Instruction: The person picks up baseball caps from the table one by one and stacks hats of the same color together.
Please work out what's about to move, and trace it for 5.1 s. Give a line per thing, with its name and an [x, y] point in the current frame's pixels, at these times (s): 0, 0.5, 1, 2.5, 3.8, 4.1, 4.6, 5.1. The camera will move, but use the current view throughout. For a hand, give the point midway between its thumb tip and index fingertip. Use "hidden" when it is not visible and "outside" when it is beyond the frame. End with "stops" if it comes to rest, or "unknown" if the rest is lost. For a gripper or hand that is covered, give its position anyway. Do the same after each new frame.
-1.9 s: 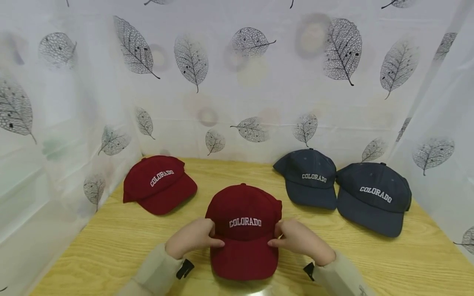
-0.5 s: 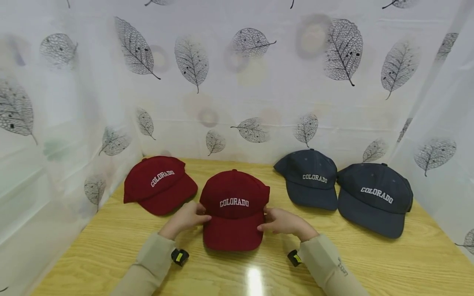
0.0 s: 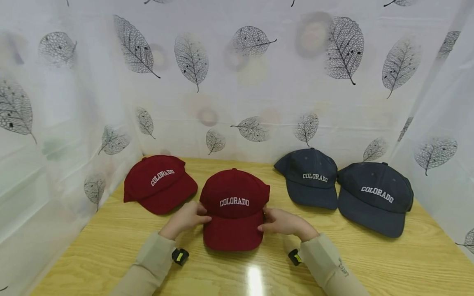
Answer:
red Colorado baseball cap: [160, 183] [160, 183] [160, 183] [160, 183] [160, 181] [160, 180] [159, 179] [175, 177]
left hand: [208, 218] [208, 217] [205, 212] [177, 197] [183, 198] [181, 195] [177, 182] [176, 175]

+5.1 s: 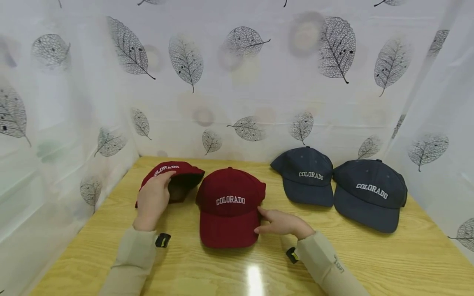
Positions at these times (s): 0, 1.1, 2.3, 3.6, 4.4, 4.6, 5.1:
red Colorado baseball cap: [170, 178] [199, 161] [227, 177] [231, 200] stops
left hand: [172, 176] [172, 182] [228, 193] [226, 229] [220, 229] [208, 214] [204, 211]
right hand: [255, 218] [255, 218] [254, 219] [261, 233] [260, 233] [259, 229] [254, 211]

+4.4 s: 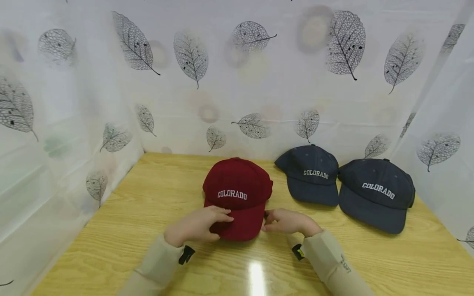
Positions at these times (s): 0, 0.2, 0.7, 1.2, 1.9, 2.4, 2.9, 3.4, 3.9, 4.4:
red Colorado baseball cap: [236, 197] [236, 198] [235, 199] [234, 207] [234, 211] stops
left hand: [224, 227] [212, 211] [207, 208] [207, 216] [212, 194] [225, 191] [228, 193] [229, 195] [218, 202] [205, 221]
right hand: [264, 231] [263, 228] [258, 209] [263, 221] [265, 198] [254, 195] [251, 197] [255, 199] [263, 205] [258, 219]

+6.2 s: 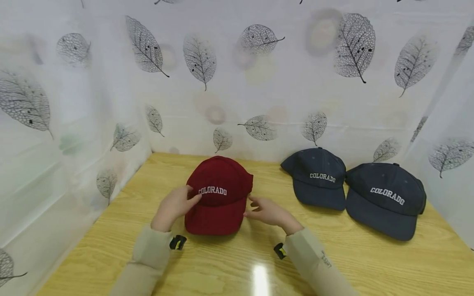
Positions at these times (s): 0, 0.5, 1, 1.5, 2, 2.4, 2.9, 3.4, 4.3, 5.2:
navy Colorado baseball cap: [317, 178] [317, 178] [317, 178] [317, 178] [317, 178] [317, 178] [316, 178] [315, 179] [293, 202] [292, 202]
left hand: [197, 196] [228, 194] [253, 197] [254, 199] stops
right hand: [245, 205] [270, 204] [302, 202] [305, 199] [309, 197] [315, 200] [314, 202] [314, 203] [291, 235] [294, 208]

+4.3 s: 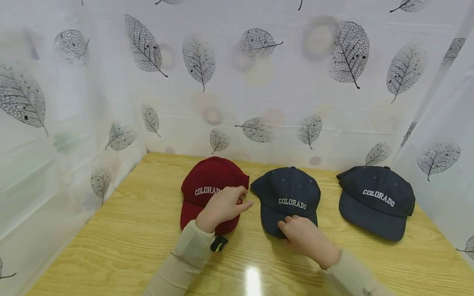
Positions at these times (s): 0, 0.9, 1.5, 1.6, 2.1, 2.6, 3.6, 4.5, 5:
navy Colorado baseball cap: [289, 202] [288, 203] [288, 204] [288, 204] [288, 210] [287, 212] [277, 239] [276, 244] [279, 242]
left hand: [250, 202] [250, 202] [249, 202] [250, 202] [250, 203] [249, 202] [261, 197] [254, 206] [256, 203]
right hand: [287, 235] [291, 208] [316, 183] [318, 183] [312, 184] [314, 184] [305, 202] [303, 210] [306, 206]

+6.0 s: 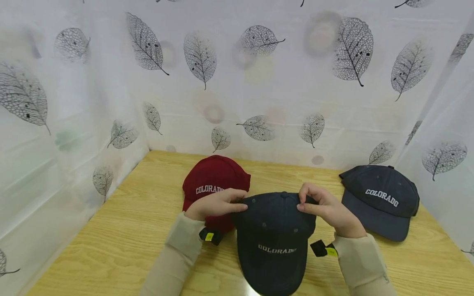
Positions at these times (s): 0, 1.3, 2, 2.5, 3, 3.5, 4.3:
navy Colorado baseball cap: [273, 241] [286, 245] [288, 243] [290, 242] [289, 242] [289, 234] [290, 212]
left hand: [248, 209] [261, 202] [262, 204] [262, 205] [261, 232] [265, 235] [271, 217]
right hand: [300, 205] [302, 200] [316, 211] [321, 207] [319, 244] [316, 240] [312, 223]

